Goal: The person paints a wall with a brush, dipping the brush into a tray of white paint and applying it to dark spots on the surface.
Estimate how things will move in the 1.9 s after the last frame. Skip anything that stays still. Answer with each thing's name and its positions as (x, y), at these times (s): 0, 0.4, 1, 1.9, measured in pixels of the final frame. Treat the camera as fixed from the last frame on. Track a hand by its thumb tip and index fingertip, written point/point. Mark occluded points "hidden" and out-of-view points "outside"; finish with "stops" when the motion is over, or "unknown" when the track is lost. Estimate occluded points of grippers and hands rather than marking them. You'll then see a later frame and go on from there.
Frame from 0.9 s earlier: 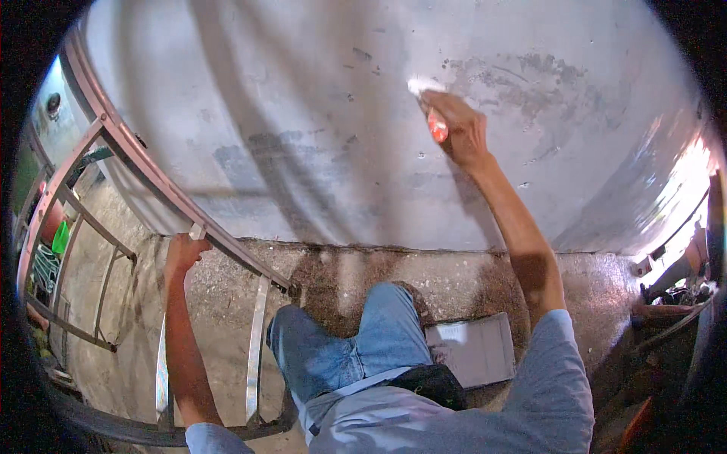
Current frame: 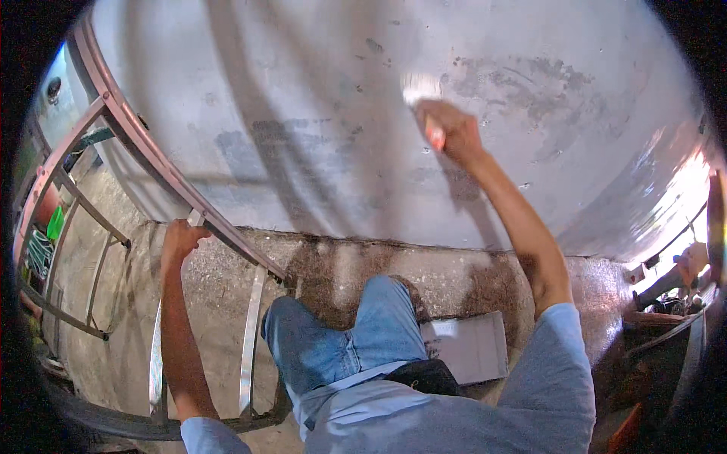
paintbrush with orange handle: (428, 111) (464, 74) (402, 202) (460, 290)
right hand: (433, 121)/(424, 106) (467, 88)/(464, 74) (404, 200)/(400, 190) (458, 290)/(461, 286)

